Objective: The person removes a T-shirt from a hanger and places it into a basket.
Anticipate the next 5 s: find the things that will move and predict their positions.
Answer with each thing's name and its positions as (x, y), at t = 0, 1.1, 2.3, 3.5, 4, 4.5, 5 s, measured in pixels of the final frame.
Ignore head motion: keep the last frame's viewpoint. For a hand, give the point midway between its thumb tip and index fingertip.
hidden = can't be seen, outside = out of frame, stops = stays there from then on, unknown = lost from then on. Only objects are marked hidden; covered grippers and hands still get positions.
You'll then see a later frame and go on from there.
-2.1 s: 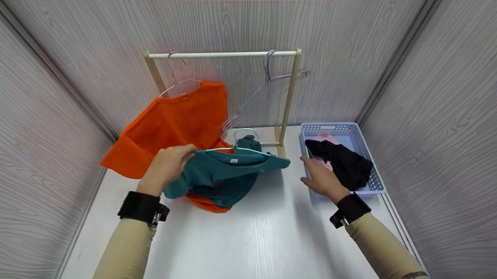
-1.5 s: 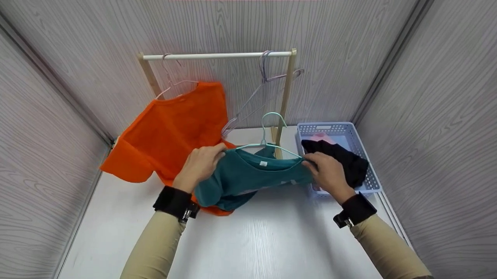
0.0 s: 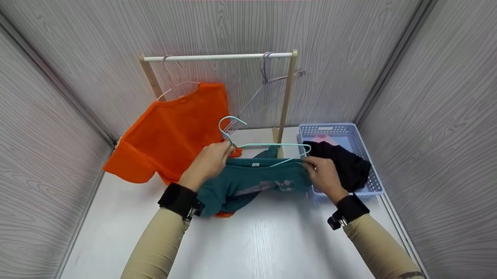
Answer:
teal T-shirt: (248, 183) (242, 200) (258, 200) (247, 203) (254, 202) (266, 202) (267, 200)
light turquoise hanger: (241, 147) (249, 135) (268, 84) (266, 93) stops
left hand: (231, 149) (241, 133) (256, 84) (208, 132) (203, 173) (210, 182) (212, 181)
right hand: (298, 158) (244, 199) (294, 198) (257, 194) (272, 208) (276, 201) (278, 187)

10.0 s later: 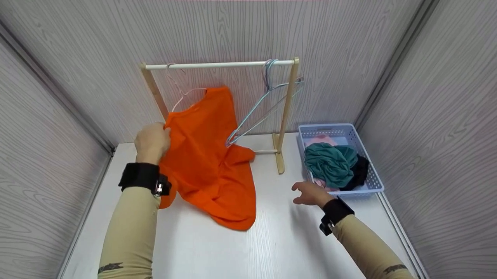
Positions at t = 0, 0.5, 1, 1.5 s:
orange T-shirt: (203, 151) (202, 140) (193, 164) hidden
pink hanger: (185, 95) (181, 76) (176, 106) hidden
left hand: (163, 126) (153, 111) (137, 132) unknown

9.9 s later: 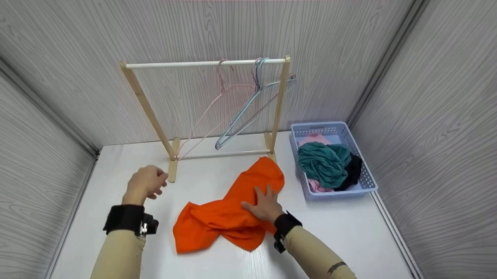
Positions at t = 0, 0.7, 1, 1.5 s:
orange T-shirt: (233, 212) (238, 214) (247, 214) (270, 189)
left hand: (165, 173) (189, 204) (191, 204) (194, 203)
right hand: (246, 192) (246, 210) (258, 202) (281, 169)

